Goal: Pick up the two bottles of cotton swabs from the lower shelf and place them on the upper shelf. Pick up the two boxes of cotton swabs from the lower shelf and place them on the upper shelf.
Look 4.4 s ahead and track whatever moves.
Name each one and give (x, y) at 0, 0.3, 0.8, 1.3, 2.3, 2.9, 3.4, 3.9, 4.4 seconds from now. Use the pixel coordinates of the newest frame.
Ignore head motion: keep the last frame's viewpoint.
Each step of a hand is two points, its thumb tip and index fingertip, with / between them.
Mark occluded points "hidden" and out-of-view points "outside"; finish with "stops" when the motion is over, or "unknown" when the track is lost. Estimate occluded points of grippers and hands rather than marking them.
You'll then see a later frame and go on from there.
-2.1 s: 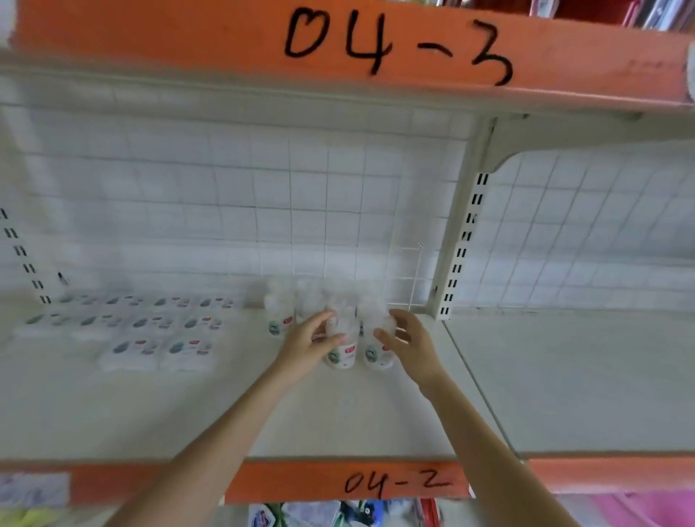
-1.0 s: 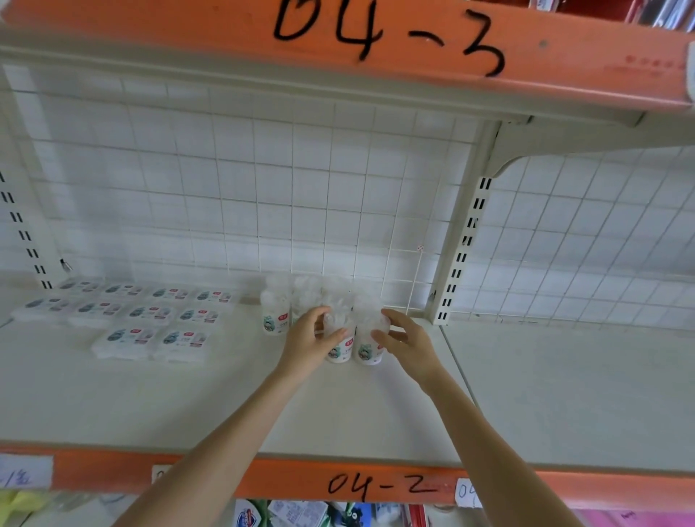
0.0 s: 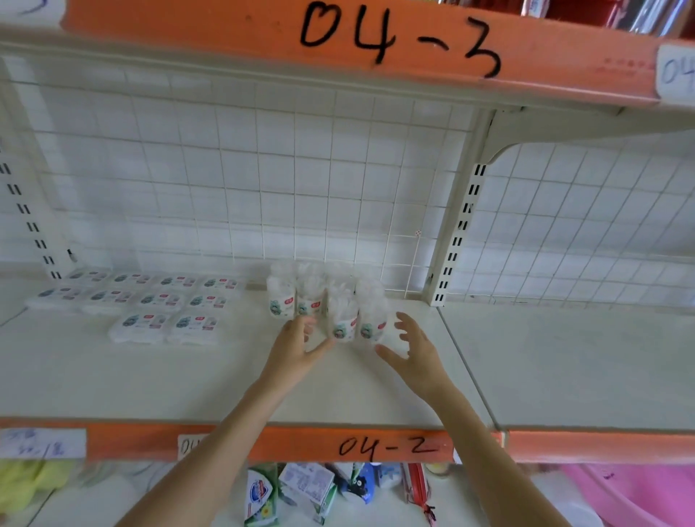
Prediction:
left hand: (331, 339)/(315, 321) (298, 409)/(285, 402) outside unknown
right hand: (375, 348)/(397, 311) (372, 443)/(367, 404) outside unknown

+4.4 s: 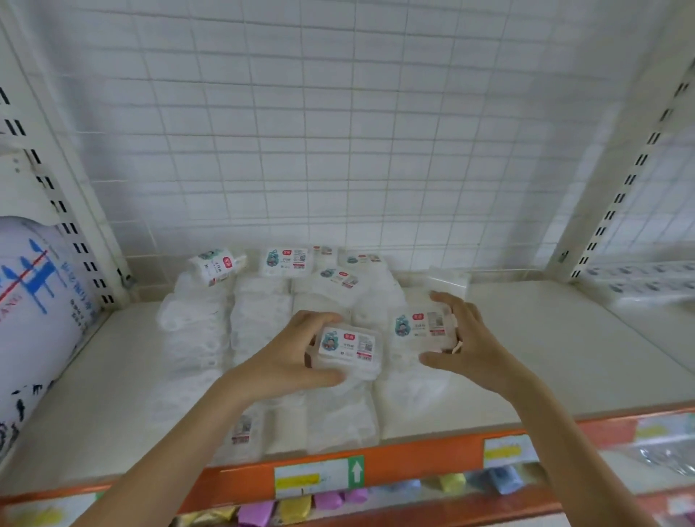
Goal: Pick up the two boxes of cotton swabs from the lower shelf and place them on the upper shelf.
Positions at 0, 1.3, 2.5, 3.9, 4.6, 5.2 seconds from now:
clear labeled cotton swab box: (347, 350) (582, 421) outside (648, 314) stops
clear labeled cotton swab box: (422, 329) outside outside outside outside outside
left hand: (345, 369)/(346, 318) (587, 466)/(573, 377) outside (693, 322)/(631, 305) (685, 321)/(648, 291) outside
right hand: (418, 355)/(428, 299) outside outside outside outside outside

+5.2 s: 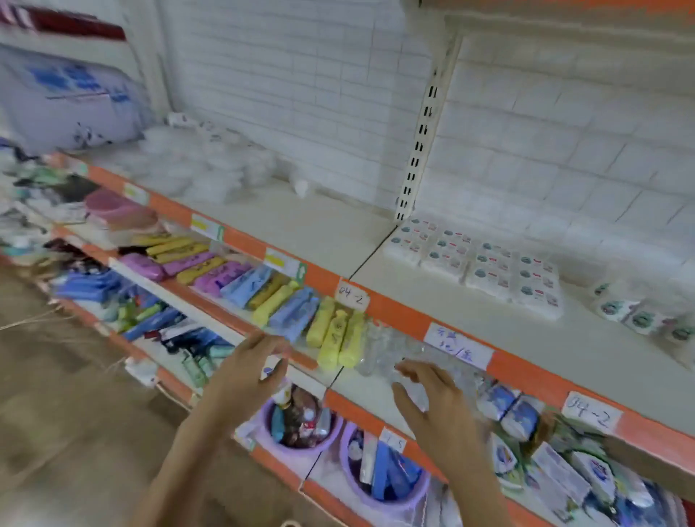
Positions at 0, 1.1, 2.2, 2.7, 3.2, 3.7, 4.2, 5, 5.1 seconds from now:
clear labeled cotton swab box: (199, 122) (199, 122) (199, 122) (208, 127) (185, 127) (165, 131) (142, 230) (251, 403) (290, 417)
clear labeled cotton swab box: (204, 133) (204, 133) (204, 133) (211, 133) (193, 130) (182, 148) (94, 275) (175, 518) outside
left hand: (289, 360)/(291, 345) outside (184, 126)/(194, 111) (198, 132)/(211, 112) (177, 134)/(188, 112) (154, 139)/(170, 113) (114, 228)/(166, 218) (229, 403)/(279, 384) (268, 418)/(324, 397)
right hand: (394, 384)/(391, 368) (63, 299)/(66, 284) (199, 140)/(219, 129) (203, 141)/(227, 129) (192, 143)/(205, 119) (180, 165)/(194, 136) (83, 289)/(112, 268) (161, 506)/outside outside

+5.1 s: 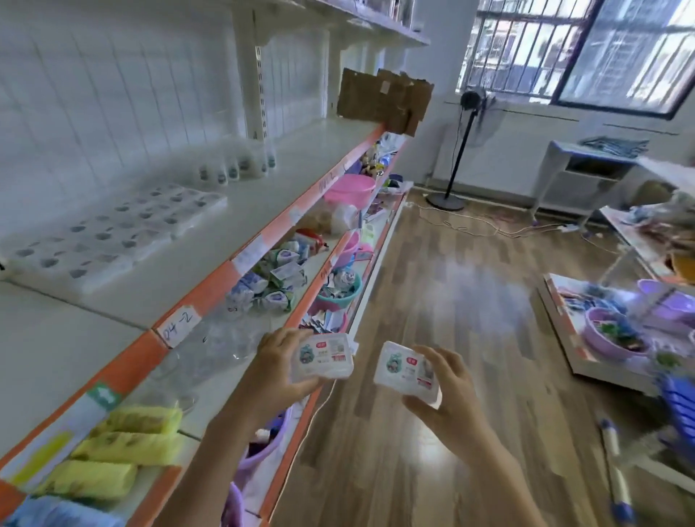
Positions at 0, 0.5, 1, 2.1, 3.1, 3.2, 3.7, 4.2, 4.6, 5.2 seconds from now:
clear labeled cotton swab box: (323, 356) (327, 253) (282, 204) (200, 230) stops
clear labeled cotton swab box: (408, 372) (390, 267) (343, 194) (229, 210) stops
left hand: (326, 373)/(314, 320) (333, 262)/(318, 227) (297, 208)/(264, 187) (214, 235)/(183, 223) (220, 225)/(176, 217) (220, 210)/(178, 214) (315, 253)/(300, 262) (417, 387)/(399, 410) outside unknown
right hand: (404, 397)/(414, 346) (387, 285)/(391, 251) (349, 208)/(340, 179) (244, 215)/(226, 201) (246, 215)/(223, 184) (248, 208)/(228, 181) (332, 222)/(316, 224) (388, 315)/(366, 328) (376, 514)/outside outside

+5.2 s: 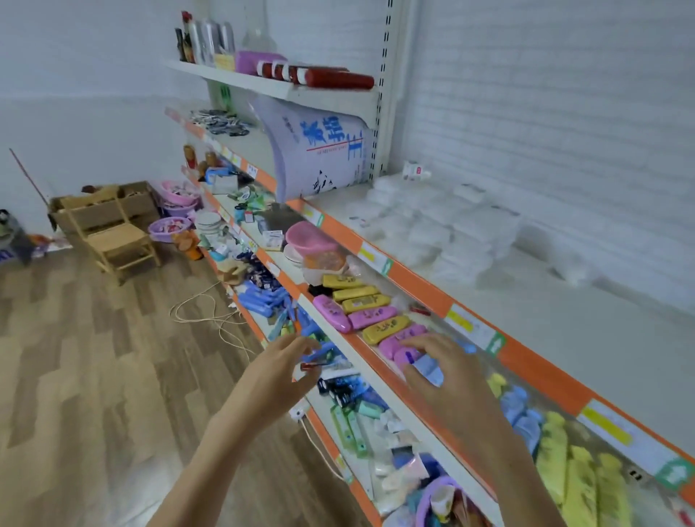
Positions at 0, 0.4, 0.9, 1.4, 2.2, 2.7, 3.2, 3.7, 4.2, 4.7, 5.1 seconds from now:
clear labeled cotton swab box: hidden hidden (416, 195) (416, 194) (409, 187) (405, 192) (408, 184) (473, 221) (577, 502) outside hidden
clear labeled cotton swab box: hidden hidden (439, 200) (439, 195) (436, 200) (433, 202) (432, 187) (517, 274) outside outside hidden
left hand: (321, 365)/(325, 344) (374, 226)/(377, 213) (417, 208)/(429, 190) (407, 221)/(424, 199) (413, 189)/(421, 189) (403, 206)/(419, 181) (405, 201)/(421, 176) (462, 246)/(498, 218) (541, 507)/(628, 517) outside unknown
right hand: (400, 363)/(395, 347) (444, 232)/(443, 220) (439, 206)/(451, 191) (429, 202)/(444, 193) (437, 194)/(448, 194) (426, 214)/(443, 194) (423, 204)/(448, 176) (490, 289)/(547, 266) outside unknown

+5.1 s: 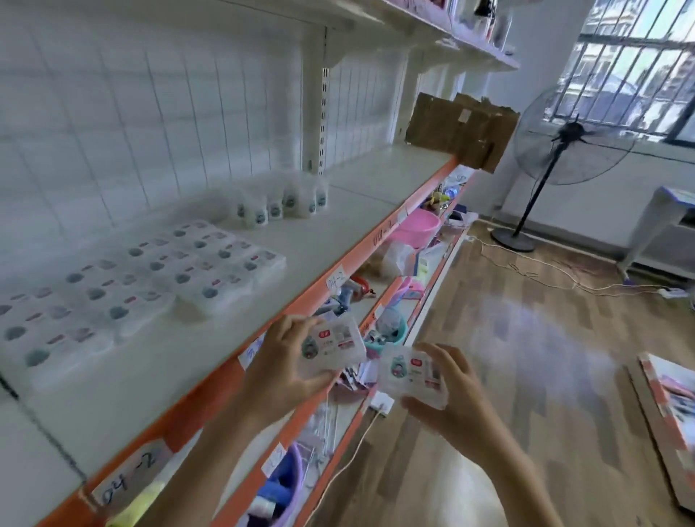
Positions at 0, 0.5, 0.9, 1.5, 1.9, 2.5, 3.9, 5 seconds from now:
clear labeled cotton swab box: (331, 346) (137, 327) (108, 351) (97, 350) (90, 360) (153, 363) hidden hidden
clear labeled cotton swab box: (413, 375) (222, 299) (170, 314) (163, 311) (161, 313) (214, 316) hidden hidden
left hand: (337, 367)/(325, 310) (151, 367)/(110, 331) (120, 378)/(57, 367) (126, 370)/(30, 362) (105, 381)/(24, 361) outside unknown
right hand: (399, 401)/(410, 342) (225, 333)/(197, 289) (184, 342)/(164, 317) (181, 325)/(165, 312) (180, 331)/(163, 308) (202, 502)/(159, 513) unknown

